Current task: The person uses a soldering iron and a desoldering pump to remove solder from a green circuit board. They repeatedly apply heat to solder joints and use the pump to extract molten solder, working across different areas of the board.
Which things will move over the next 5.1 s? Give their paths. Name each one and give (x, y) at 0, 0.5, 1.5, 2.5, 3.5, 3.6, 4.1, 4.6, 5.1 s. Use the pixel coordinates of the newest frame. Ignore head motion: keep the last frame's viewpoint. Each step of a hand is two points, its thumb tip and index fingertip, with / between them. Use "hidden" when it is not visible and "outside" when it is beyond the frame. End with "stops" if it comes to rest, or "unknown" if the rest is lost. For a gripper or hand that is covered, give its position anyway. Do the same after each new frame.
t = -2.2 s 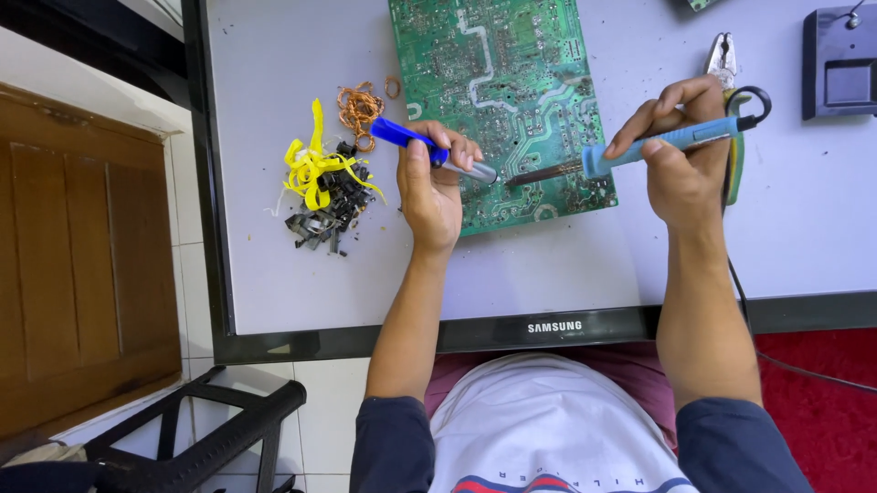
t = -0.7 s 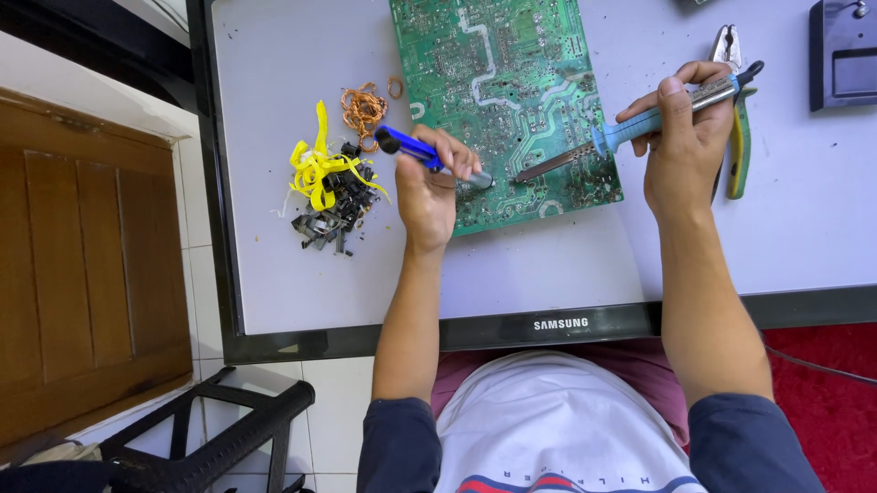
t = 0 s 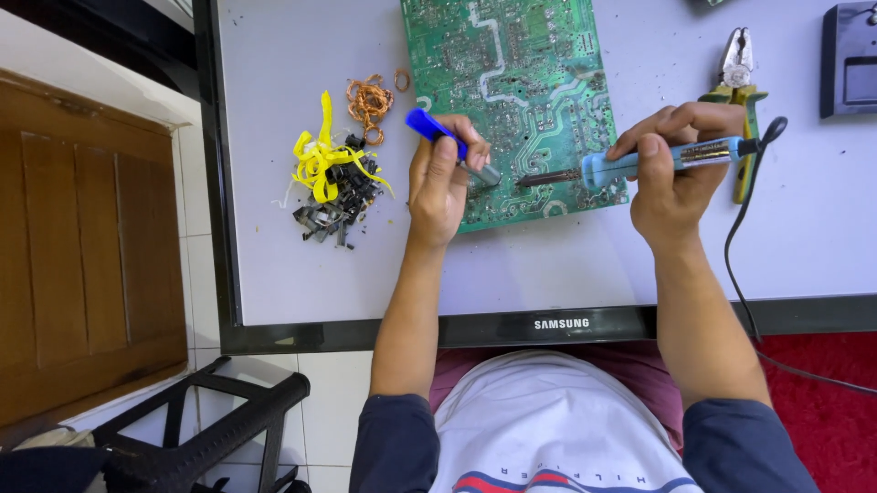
light blue soldering iron: (623, 166) (604, 174) (635, 122) (655, 125) (627, 131) (621, 138) (592, 185) (639, 128) (658, 124)
blue and silver desoldering pump: (452, 145) (444, 147) (441, 157) (474, 157) (448, 151) (444, 150) (438, 148) (463, 157) (479, 163)
left hand: (450, 142)/(473, 141) (435, 140)/(456, 143) (429, 148)/(451, 151) (501, 157)/(500, 150) (445, 147)/(473, 153) (438, 144)/(468, 143) (461, 151)/(453, 129) (488, 160)/(482, 142) (504, 168)/(505, 164)
right hand: (649, 130)/(674, 127) (623, 142)/(646, 137) (676, 65)/(682, 63) (708, 62)/(710, 66) (663, 73)/(670, 79) (655, 85)/(664, 85) (574, 160)/(582, 158) (670, 73)/(682, 69) (702, 61)/(713, 66)

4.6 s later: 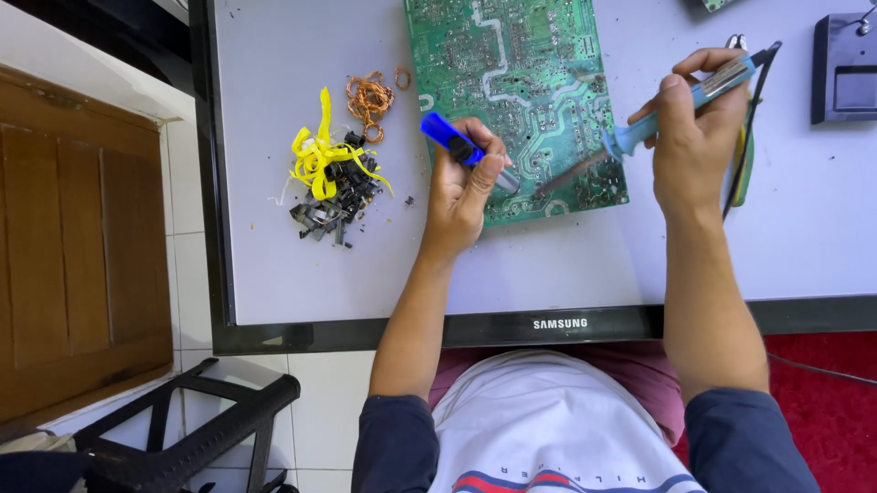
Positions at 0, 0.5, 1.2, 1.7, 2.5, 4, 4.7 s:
light blue soldering iron: (641, 130) (661, 126) (662, 127) (648, 137) (636, 151) (636, 144) (619, 181)
blue and silver desoldering pump: (469, 153) (484, 160) (455, 177) (458, 149) (471, 160) (458, 183) (459, 154)
left hand: (494, 157)/(488, 140) (510, 165)/(510, 162) (433, 175)/(470, 198) (457, 152)/(485, 149) (453, 150)/(485, 154) (416, 195)/(474, 207) (448, 147)/(474, 147)
right hand: (673, 77)/(685, 73) (705, 65)/(716, 71) (711, 63)/(716, 72) (681, 79)/(692, 73) (662, 108)/(681, 92) (662, 91)/(679, 83) (622, 149)/(647, 133)

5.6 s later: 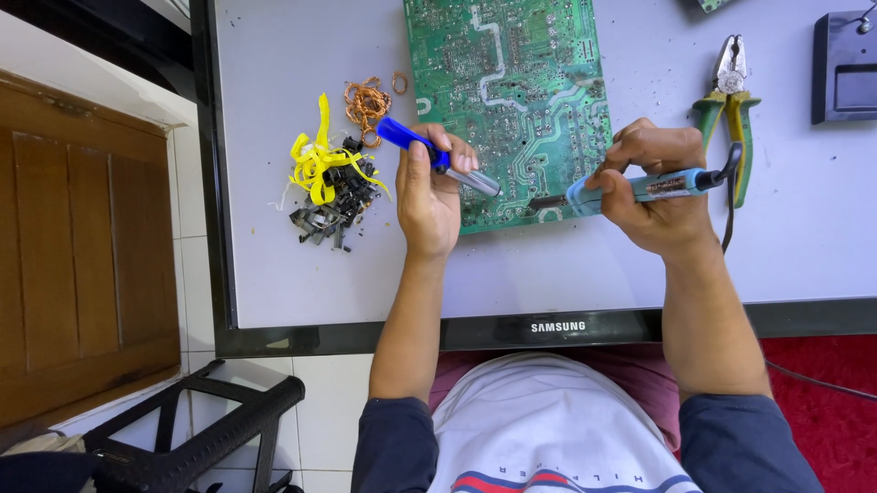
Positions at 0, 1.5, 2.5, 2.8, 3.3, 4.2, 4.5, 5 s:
light blue soldering iron: (606, 193) (635, 147) (594, 199) (608, 181) (641, 141) (684, 127) (676, 119) (667, 120)
blue and silver desoldering pump: (438, 159) (438, 164) (444, 157) (440, 172) (477, 181) (498, 182) (444, 163) (450, 177)
left hand: (413, 148)/(446, 148) (438, 168)/(461, 168) (440, 157)/(469, 150) (427, 164)/(455, 164) (469, 174)/(497, 175) (523, 190)/(527, 185) (458, 167)/(468, 163) (449, 174)/(473, 190)
right hand: (599, 167)/(619, 155) (665, 90)/(684, 82) (574, 171)/(582, 163) (613, 140)/(627, 129) (673, 85)/(684, 79) (734, 65)/(752, 62) (731, 57)/(742, 64) (715, 61)/(725, 66)

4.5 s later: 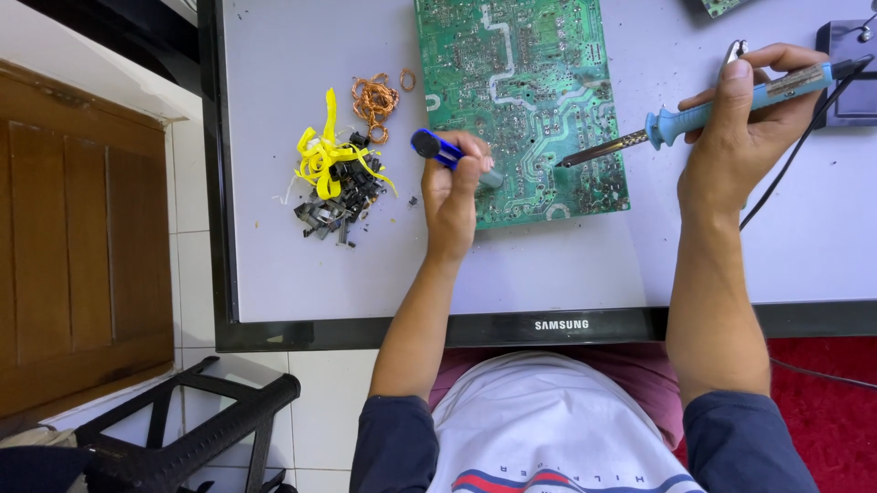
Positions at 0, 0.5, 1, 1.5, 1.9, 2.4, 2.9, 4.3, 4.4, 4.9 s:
light blue soldering iron: (685, 120) (675, 121) (662, 121) (635, 154) (628, 160) (634, 155) (663, 139) (654, 132) stops
blue and silver desoldering pump: (455, 159) (462, 173) (458, 157) (463, 158) (454, 154) (479, 143) (495, 143) (478, 161) (481, 152) (447, 145)
left hand: (469, 163)/(478, 159) (462, 169)/(483, 186) (451, 153)/(477, 154) (458, 154)/(483, 157) (437, 148)/(465, 150) (460, 132)/(485, 134) (482, 134)/(509, 138) (470, 155)/(496, 181) (481, 147)/(505, 167) (434, 135)/(458, 141)
right hand: (741, 60)/(751, 67) (725, 64)/(734, 69) (701, 72)/(713, 66) (652, 122)/(675, 103) (636, 129)/(666, 111) (654, 123)/(680, 100) (703, 92)/(727, 82) (694, 80)/(714, 72) (697, 81)/(716, 72) (703, 79)/(718, 71)

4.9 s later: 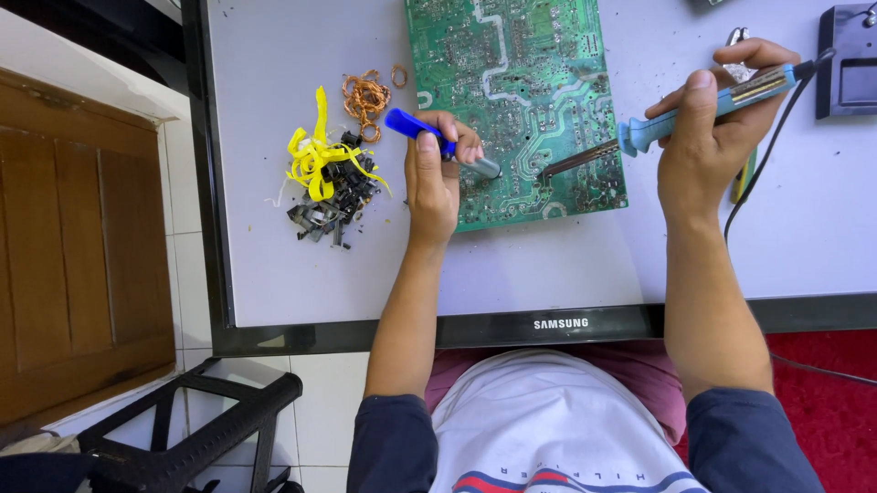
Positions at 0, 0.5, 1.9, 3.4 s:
light blue soldering iron: (658, 127) (644, 147) (657, 133) (656, 124)
left hand: (429, 135)/(454, 141) (431, 136)/(458, 141) (426, 138)/(453, 142) (445, 143)/(471, 147)
right hand: (707, 73)/(723, 64) (671, 102)/(695, 89) (687, 84)/(706, 97) (687, 70)/(701, 100)

